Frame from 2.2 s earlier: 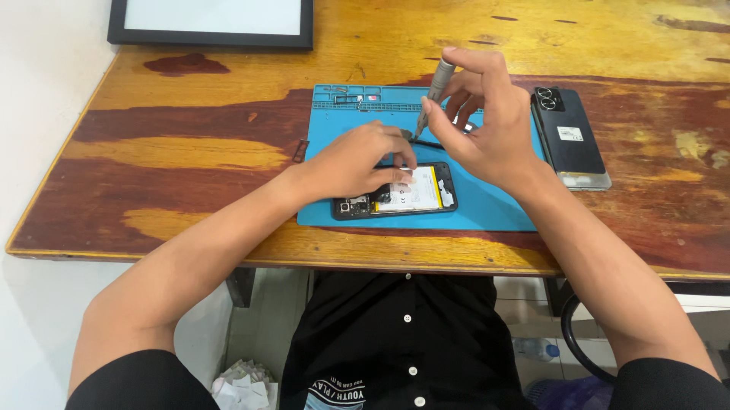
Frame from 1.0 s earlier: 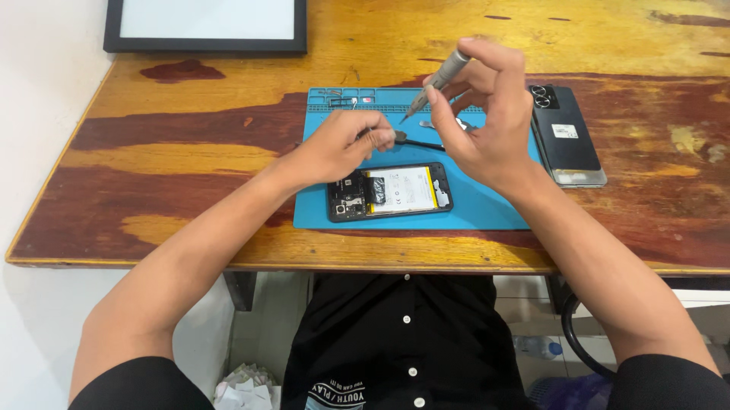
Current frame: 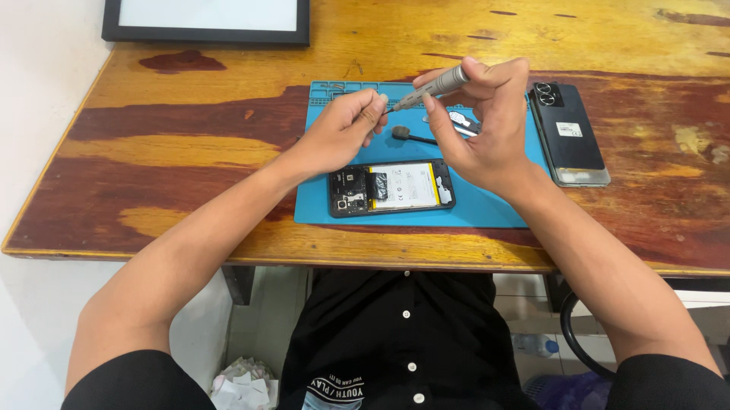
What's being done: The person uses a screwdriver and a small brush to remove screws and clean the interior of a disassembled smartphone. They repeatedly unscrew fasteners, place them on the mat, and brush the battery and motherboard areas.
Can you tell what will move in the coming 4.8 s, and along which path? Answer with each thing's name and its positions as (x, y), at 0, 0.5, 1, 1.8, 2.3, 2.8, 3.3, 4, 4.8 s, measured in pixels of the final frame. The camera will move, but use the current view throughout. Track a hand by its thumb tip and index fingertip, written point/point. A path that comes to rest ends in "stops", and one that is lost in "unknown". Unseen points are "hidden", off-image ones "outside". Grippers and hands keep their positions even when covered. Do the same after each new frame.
gray precision screwdriver: (429, 90) (429, 91) (427, 91) (433, 93) (430, 96) (430, 107) (430, 114) (430, 118) (438, 120)
left hand: (385, 100)/(383, 125) (385, 101)/(383, 123) (385, 102)/(384, 125) (395, 121)/(390, 136) (383, 110)/(398, 138) (412, 132)/(424, 154) (419, 143)/(433, 158) (419, 143)/(431, 158) (386, 110)/(399, 124)
right hand: (429, 99)/(465, 70) (429, 100)/(466, 71) (428, 100)/(464, 69) (426, 101)/(463, 66) (426, 99)/(460, 68) (427, 114)/(438, 67) (426, 122)/(431, 78) (431, 127)/(432, 89) (428, 118)/(450, 95)

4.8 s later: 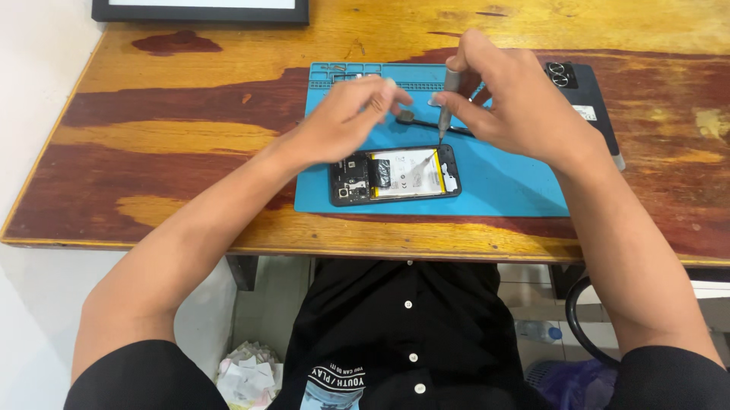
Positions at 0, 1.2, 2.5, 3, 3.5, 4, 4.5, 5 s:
left hand: (391, 90)/(405, 105) (377, 113)/(367, 111) (374, 102)/(365, 95) (396, 109)/(380, 111) (398, 120)/(391, 117) (400, 123)/(392, 119) (395, 132)/(387, 126) (399, 122)/(391, 121)
right hand: (436, 99)/(460, 73) (432, 110)/(447, 71) (441, 112)/(462, 73) stops

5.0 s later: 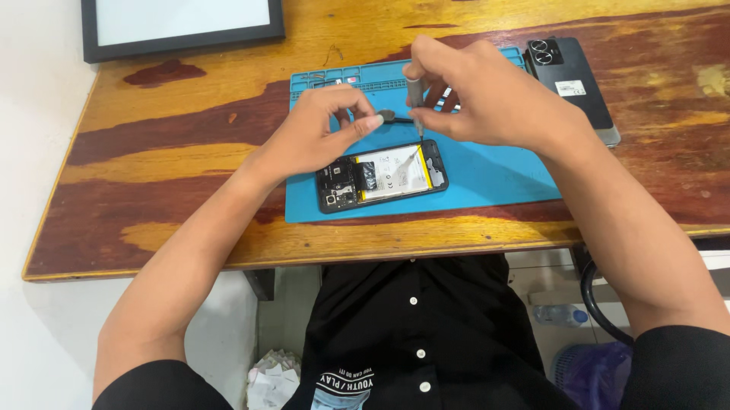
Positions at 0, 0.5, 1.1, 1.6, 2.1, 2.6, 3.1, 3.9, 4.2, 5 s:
gray precision screwdriver: (417, 102) (407, 85) (405, 81) (405, 80) (420, 77) (436, 135) (436, 141) (453, 148) (460, 146) (464, 156)
left hand: (378, 125)/(371, 125) (367, 100)/(363, 117) (364, 92)/(361, 115) (366, 98)/(363, 117) (392, 139)/(393, 132) (433, 231)/(436, 180) (437, 224)/(437, 177) (429, 206)/(437, 178) (429, 203)/(439, 178) (390, 130)/(410, 120)
right hand: (415, 114)/(421, 78) (407, 90)/(446, 68) (406, 87)/(442, 62) (407, 84)/(446, 64) (415, 80)/(448, 46) (426, 140)/(441, 103) (429, 146)/(445, 114) (458, 154)/(486, 130) (463, 156)/(495, 128) (482, 145)/(485, 133)

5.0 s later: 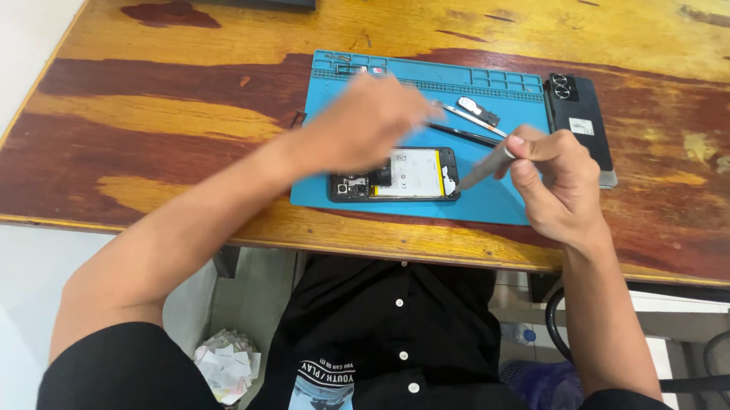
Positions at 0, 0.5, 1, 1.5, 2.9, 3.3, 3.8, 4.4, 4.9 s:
gray precision screwdriver: (486, 167) (485, 177) (489, 159) (479, 166) (506, 68) (508, 70) (516, 69) (478, 104) (471, 107)
left hand: (414, 125)/(435, 119) (351, 81)/(361, 79) (371, 106)/(369, 102) (374, 92)/(364, 87) (427, 58)/(428, 87) (426, 60)/(427, 89) (438, 80)/(437, 98) (445, 127)/(442, 145) (447, 132)/(438, 149)
right hand: (508, 161)/(512, 151) (493, 194)/(524, 174) (485, 168)/(527, 146) (472, 182)/(505, 150) (519, 71)/(576, 65) (512, 71)/(571, 66) (521, 69)/(583, 62) (476, 96)/(505, 69) (472, 103)/(495, 74)

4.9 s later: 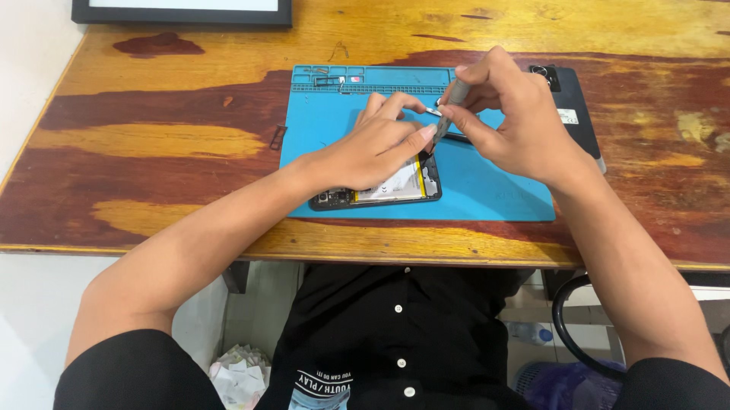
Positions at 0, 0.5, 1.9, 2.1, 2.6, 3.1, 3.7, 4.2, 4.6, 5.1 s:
gray precision screwdriver: (448, 113) (444, 117) (440, 115) (440, 118) (444, 100) (444, 87) (452, 83) (457, 79) (460, 77) (464, 80)
left hand: (429, 138)/(425, 155) (343, 56)/(346, 58) (348, 59)/(336, 56) (351, 57)/(342, 54) (370, 73)/(357, 78) (400, 97)/(397, 115) (401, 95)/(400, 116) (401, 89)/(406, 113) (373, 89)/(368, 99) (338, 205)/(348, 147)
right hand: (449, 109)/(467, 80) (443, 114)/(462, 79) (443, 118)/(465, 83) (432, 119)/(459, 82) (443, 102)/(472, 71) (455, 89)/(499, 77) (460, 83)/(507, 73) (467, 81)/(514, 67) stops

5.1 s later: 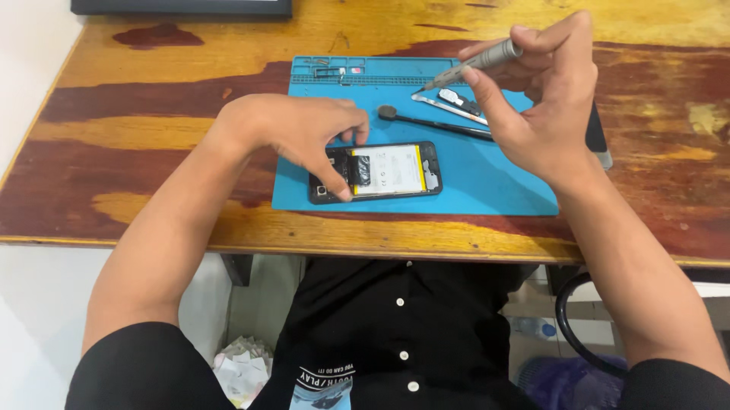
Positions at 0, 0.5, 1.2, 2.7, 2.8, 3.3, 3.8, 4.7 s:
gray precision screwdriver: (470, 68) (473, 67) (469, 64) (453, 70) (453, 70) (455, 69) (427, 100) (413, 114)
opened smartphone with exposed battery: (375, 172) (392, 173) (416, 173) stops
left hand: (340, 199)/(351, 139) (362, 201)/(377, 144) (373, 129)/(372, 121) (401, 75)/(398, 106) (402, 75)/(399, 107) (403, 71)/(401, 103) (391, 99)/(397, 135) (395, 105)/(394, 145)
right hand: (477, 67)/(527, 52) (481, 66)/(529, 51) (478, 62)/(529, 46) (463, 74)/(510, 61) (463, 74)/(510, 61) (462, 74)/(513, 60) (433, 98)/(462, 68) (417, 118)/(434, 84)

